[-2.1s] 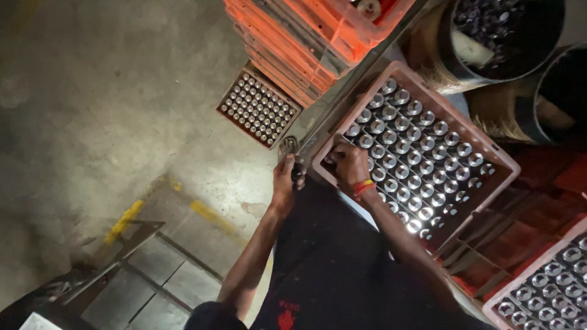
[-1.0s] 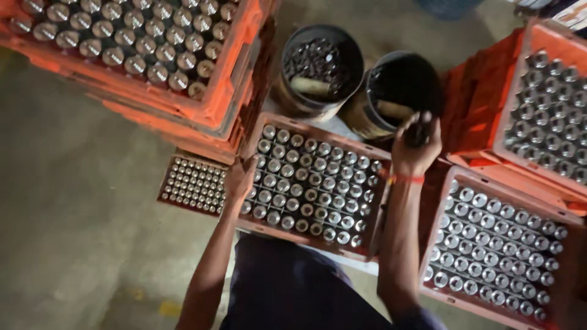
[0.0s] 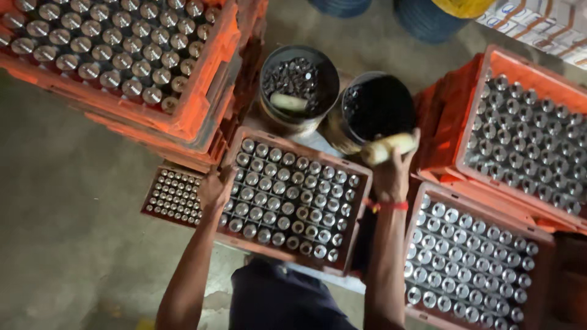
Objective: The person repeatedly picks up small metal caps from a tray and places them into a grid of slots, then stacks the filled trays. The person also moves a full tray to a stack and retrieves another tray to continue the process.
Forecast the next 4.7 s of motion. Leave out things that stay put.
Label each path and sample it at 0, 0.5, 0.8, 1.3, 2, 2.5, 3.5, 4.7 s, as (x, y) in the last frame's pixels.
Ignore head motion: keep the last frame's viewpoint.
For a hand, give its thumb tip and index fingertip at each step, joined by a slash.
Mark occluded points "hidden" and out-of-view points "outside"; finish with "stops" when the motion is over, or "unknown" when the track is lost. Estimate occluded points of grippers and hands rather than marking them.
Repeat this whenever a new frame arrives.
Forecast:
cream plastic cylindrical mallet: (389, 148) (365, 261) (356, 254) (336, 250) (345, 260) (365, 242) (370, 201) (385, 178)
left hand: (236, 170)/(218, 167) (239, 163)/(221, 154) (235, 163)/(222, 156) (217, 191)/(201, 185) (212, 191)/(201, 187) (212, 191)/(201, 189) (213, 194)/(200, 191) (212, 196)/(206, 196)
right hand: (399, 148)/(411, 133) (370, 260)/(385, 245) (348, 255)/(373, 242) (331, 258)/(338, 244) (344, 261)/(350, 256) (357, 243)/(373, 234) (360, 205)/(376, 191) (373, 179)/(390, 164)

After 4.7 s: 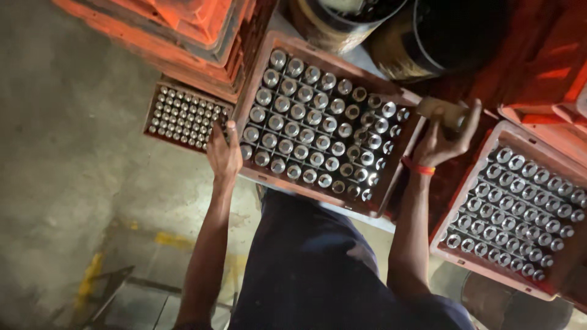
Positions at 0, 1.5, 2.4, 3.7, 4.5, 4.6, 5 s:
cream plastic cylindrical mallet: (443, 113) (375, 89) (379, 128) (377, 173) (349, 188) (364, 193) (320, 180)
right hand: (429, 113)/(460, 95) (371, 93)/(390, 70) (364, 139)/(384, 125) (368, 177)/(390, 165) (340, 193)/(353, 183) (351, 198)/(367, 192) (322, 188)/(327, 180)

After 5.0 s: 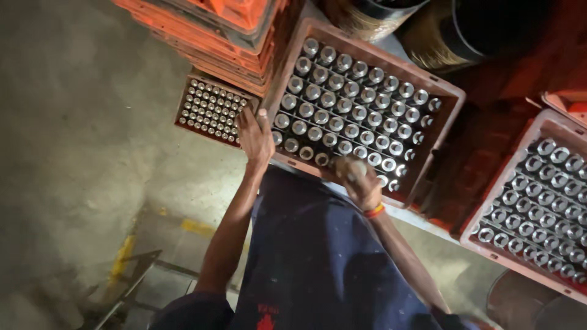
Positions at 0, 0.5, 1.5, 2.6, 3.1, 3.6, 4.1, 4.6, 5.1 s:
cream plastic cylindrical mallet: (347, 169) (355, 142) (379, 120) (387, 91) (406, 66) (352, 61) (345, 57) (363, 74) (349, 95)
right hand: (348, 178)/(354, 169) (344, 149)/(355, 136) (372, 128)/(391, 112) (380, 90)/(397, 68) (403, 64)/(430, 46) (349, 55)/(358, 34) (335, 61)/(344, 39) (353, 76)/(375, 55) (344, 96)/(362, 73)

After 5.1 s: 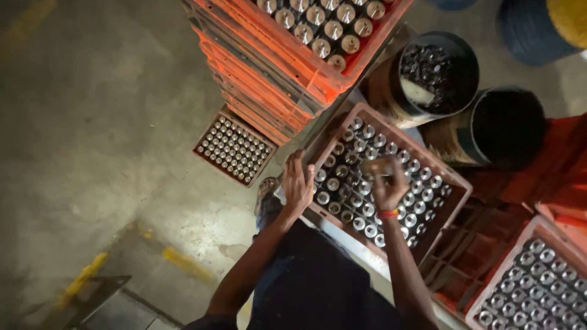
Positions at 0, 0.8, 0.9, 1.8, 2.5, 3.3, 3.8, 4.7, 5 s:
cream plastic cylindrical mallet: (380, 167) (343, 187) (363, 188) (347, 200) (331, 176) (341, 173) (366, 156) (376, 127) (375, 117)
left hand: (311, 164)/(302, 149) (312, 165)/(302, 151) (312, 165)/(303, 151) (310, 162)/(300, 150) (300, 159)/(300, 156) (297, 160)/(300, 157) (300, 162)/(301, 156) stops
right hand: (375, 167)/(394, 152) (339, 191)/(349, 179) (353, 191)/(369, 180) (337, 206)/(351, 195) (334, 180)/(343, 167) (338, 177)/(349, 165) (362, 156)/(380, 144) (372, 124)/(389, 107) (369, 112)/(388, 94)

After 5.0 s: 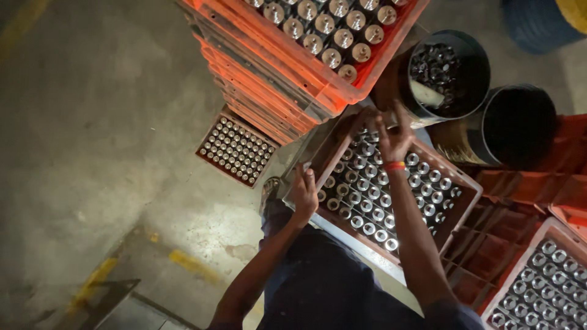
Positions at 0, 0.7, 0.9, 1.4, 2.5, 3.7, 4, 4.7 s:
cream plastic cylindrical mallet: (383, 121) (408, 130) (392, 139) (402, 214) (492, 182) (519, 124) stops
shiny steel cylinder: hidden hidden hidden (320, 195) (320, 195) (317, 193) (313, 195) (335, 202)
shiny steel cylinder: (333, 204) (333, 204) (333, 204) (333, 204) (333, 204) (333, 204) (330, 205) (376, 214)
left hand: (309, 170)/(307, 161) (307, 167)/(306, 162) (307, 167)/(305, 160) (299, 165)/(298, 159) (295, 151)/(280, 146) (324, 178)/(324, 170) (312, 196)/(315, 193) (338, 185)/(330, 170)
right hand: (377, 115)/(396, 97) (402, 123)/(430, 109) (384, 133)/(405, 114) (406, 207)/(415, 195) (477, 190)/(464, 175) (341, 217)/(342, 203) (324, 218)/(323, 201) (392, 209)/(382, 198)

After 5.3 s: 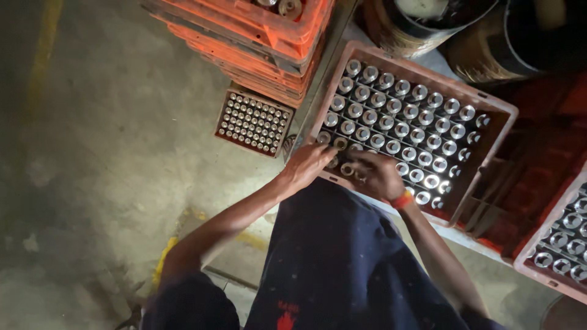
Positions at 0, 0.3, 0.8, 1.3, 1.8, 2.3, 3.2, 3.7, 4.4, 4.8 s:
shiny steel cylinder: (363, 175) (363, 175) (407, 175) (365, 172) hidden hidden (352, 172) hidden hidden hidden
shiny steel cylinder: (377, 180) (377, 180) (377, 180) (377, 180) (374, 178) (383, 173) hidden hidden (398, 181) (398, 181)
shiny steel cylinder: hidden hidden hidden hidden (398, 186) (428, 191) hidden hidden (405, 185) (405, 185)
shiny steel cylinder: hidden hidden hidden hidden hidden hidden (429, 199) (448, 202) (429, 198) (429, 198)
shiny steel cylinder: hidden hidden hidden hidden hidden hidden hidden hidden (435, 204) (457, 199)
left hand: (324, 160)/(335, 149) (341, 168)/(347, 161) (357, 160)/(353, 150) (345, 178)/(351, 172) (373, 179)/(378, 171) (383, 180)/(380, 170) (399, 199)/(397, 187) (404, 203)/(405, 182) (384, 170)/(388, 163) (369, 155)/(370, 147)
right hand: (350, 168)/(348, 153) (367, 182)/(360, 167) (432, 165)/(420, 154) (378, 184)/(375, 170) (385, 191)/(392, 172) (407, 189)/(411, 179) (417, 209)/(428, 182) (422, 203)/(429, 192) (438, 209)/(438, 192) (462, 196)/(452, 183)

